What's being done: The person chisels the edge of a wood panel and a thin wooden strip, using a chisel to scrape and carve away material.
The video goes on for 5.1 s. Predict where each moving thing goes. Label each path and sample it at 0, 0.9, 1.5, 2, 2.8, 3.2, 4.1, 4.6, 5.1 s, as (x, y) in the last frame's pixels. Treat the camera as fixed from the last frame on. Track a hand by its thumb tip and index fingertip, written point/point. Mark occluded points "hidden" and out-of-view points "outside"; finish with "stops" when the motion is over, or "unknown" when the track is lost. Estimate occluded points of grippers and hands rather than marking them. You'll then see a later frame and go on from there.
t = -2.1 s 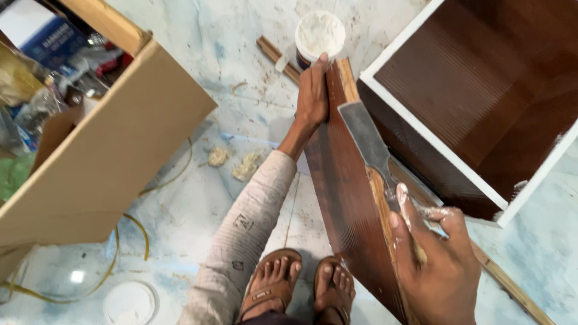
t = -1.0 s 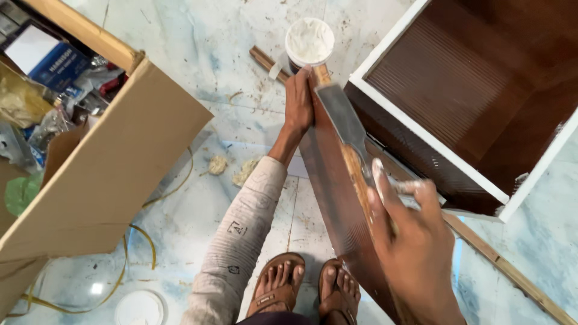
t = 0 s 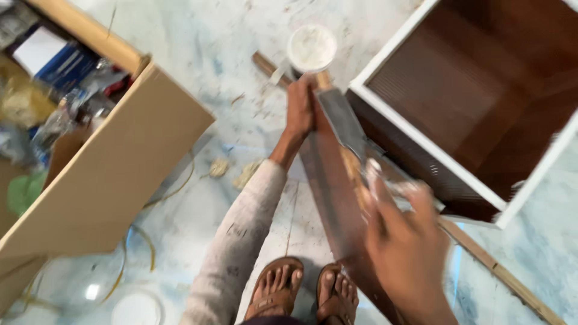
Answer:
wide chisel with wooden handle: (364, 162) (355, 151) (357, 155) (354, 150) (346, 125) (346, 126) (343, 134) (358, 126) (349, 124)
brown laminated plywood panel: (343, 199) (335, 191) (340, 197) (347, 193) (341, 175) (341, 171) (334, 165) stops
left hand: (303, 84)/(308, 78) (299, 81)/(303, 83) (298, 75)/(307, 78) (297, 64)/(317, 89) (255, 72)/(329, 76) (274, 57)/(317, 84) (242, 87)/(321, 88) (250, 84)/(313, 82) (262, 32)/(327, 42)
right hand: (364, 206)/(369, 175) (365, 197)/(369, 166) (365, 182)/(369, 158) (366, 183)/(374, 156) (366, 154)/(369, 130) (367, 153)/(370, 131) (364, 165)/(368, 140) (370, 155)/(374, 129) (362, 159)/(367, 132)

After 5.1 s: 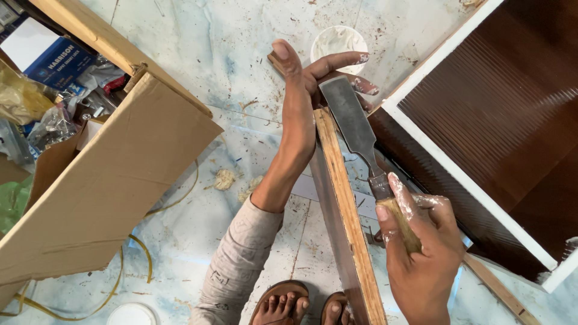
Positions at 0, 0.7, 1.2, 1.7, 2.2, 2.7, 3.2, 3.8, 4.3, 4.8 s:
wide chisel with wooden handle: (373, 168) (377, 157) (378, 153) (378, 149) (380, 150) (382, 148) (380, 149) (383, 145) stops
left hand: (279, 57)/(362, 62) (279, 38)/(369, 74) (286, 33)/(368, 74) (296, 32)/(369, 68) (298, 35)/(366, 76) (311, 40)/(366, 71) (321, 42)/(365, 73) (324, 42)/(371, 70) (328, 44)/(346, 79) (313, 37)/(364, 73)
right hand: (382, 212)/(394, 182) (388, 199)/(396, 170) (389, 193)/(399, 166) (389, 189)/(399, 162) (392, 189)/(401, 162) (393, 188)/(402, 161) (391, 188)/(403, 160) stops

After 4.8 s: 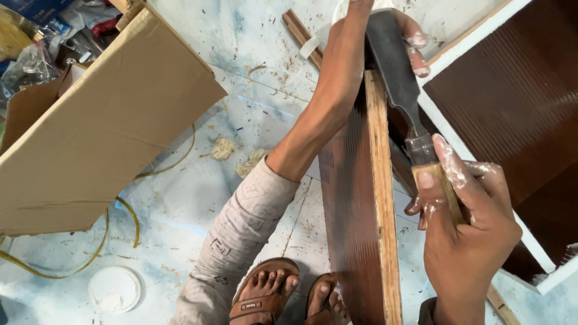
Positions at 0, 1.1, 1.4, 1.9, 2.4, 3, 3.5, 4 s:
wide chisel with wooden handle: (415, 126) (425, 117) (423, 119) (422, 122) (442, 201) (425, 213) (415, 203) (414, 183)
brown laminated plywood panel: (366, 200) (366, 198) (367, 199) (374, 200) (370, 211) stops
left hand: outside/(403, 44) outside/(392, 37) (367, 6)/(385, 37) (356, 5)/(424, 41) (350, 19)/(404, 63) (364, 21)/(376, 71) (368, 23)/(369, 72) (371, 27)/(376, 64)
right hand: (423, 172)/(440, 142) (427, 165)/(449, 138) (424, 166)/(445, 137) (427, 169)/(448, 142) (452, 255)/(461, 229) (431, 256)/(444, 226) (418, 253)/(434, 222) (418, 244)/(438, 214)

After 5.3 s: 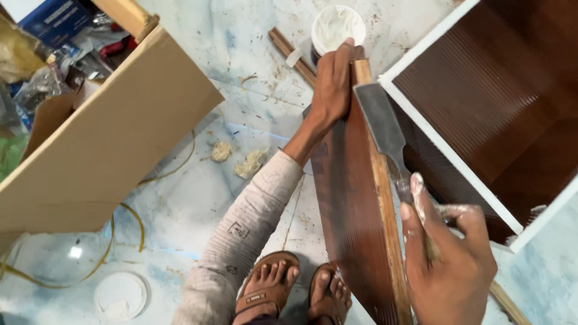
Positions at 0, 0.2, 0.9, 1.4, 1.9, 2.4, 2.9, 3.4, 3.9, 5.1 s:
wide chisel with wooden handle: (400, 172) (399, 165) (396, 163) (394, 165) (396, 177) (390, 171) (391, 161) (388, 155) (388, 146) (390, 165)
brown laminated plywood panel: (363, 197) (364, 193) (361, 192) (359, 195) (359, 188) (356, 192) (356, 195) (355, 191) (354, 188) (350, 194)
left hand: (349, 50)/(354, 57) (344, 44)/(351, 70) (346, 51)/(357, 42) (343, 46)/(349, 53) (344, 43)/(350, 39) (344, 44)/(353, 59) (341, 44)/(343, 60) (346, 50)/(345, 43) (348, 59)/(348, 34) (338, 54)/(342, 35)
right hand: (404, 202)/(418, 169) (402, 205)/(415, 175) (393, 191)/(407, 159) (400, 200)/(412, 168) (402, 214)/(414, 182) (399, 208)/(411, 178) (402, 199)/(411, 167) (395, 195)/(407, 164) (394, 192)/(406, 163) (400, 203)/(411, 175)

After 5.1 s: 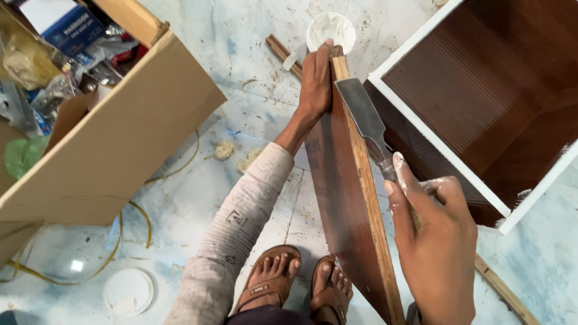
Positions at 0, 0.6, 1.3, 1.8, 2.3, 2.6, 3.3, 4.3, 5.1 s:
wide chisel with wooden handle: (381, 152) (431, 202) (395, 208) (360, 202) (343, 202) (348, 203) (362, 202) (372, 209) (373, 204)
brown laminated plywood panel: (350, 190) (341, 184) (349, 192) (323, 211) (316, 193) (313, 186) (320, 193) (326, 187) (336, 187)
left hand: (333, 59)/(336, 42) (306, 45)/(328, 61) (356, 151)/(317, 92) (327, 209)/(287, 142) (345, 225)/(296, 154) (329, 194)/(313, 142) (339, 183)/(343, 182) (272, 119)/(281, 119) (324, 198)/(339, 185)
right hand: (392, 185)/(402, 160) (417, 250)/(429, 223) (392, 248)/(392, 228) (353, 246)/(348, 220) (338, 248)/(335, 219) (337, 252)/(341, 223) (330, 269)/(353, 221) (344, 272)/(360, 216) (338, 263)/(360, 222)

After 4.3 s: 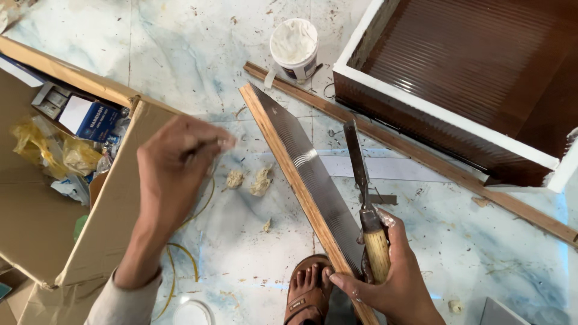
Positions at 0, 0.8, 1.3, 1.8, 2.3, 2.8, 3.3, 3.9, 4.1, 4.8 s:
wide chisel with wooden handle: (366, 200) (374, 194) (376, 194) (378, 195) (378, 193) (382, 191) (436, 260) (451, 301) (451, 309) (445, 297)
brown laminated plywood panel: (310, 190) (314, 188) (316, 189) (315, 191) (318, 185) (323, 185) (308, 186) (306, 180) (301, 174) (302, 171)
left hand: (220, 146)/(227, 144) (291, 203)/(300, 187) (295, 197)/(307, 183) (296, 192)/(302, 170) (291, 183)/(292, 164) (305, 186)/(308, 116) (309, 177)/(292, 112) (309, 109)/(307, 108) (305, 86)/(308, 97) (301, 81)/(308, 95)
right hand: (336, 273)/(363, 211) (340, 264)/(368, 216) (344, 267)/(374, 223) (345, 266)/(377, 222) (345, 263)/(378, 223) (358, 258)/(382, 226) (446, 303)/(445, 253) outside/(457, 283) outside/(457, 293) outside/(453, 297)

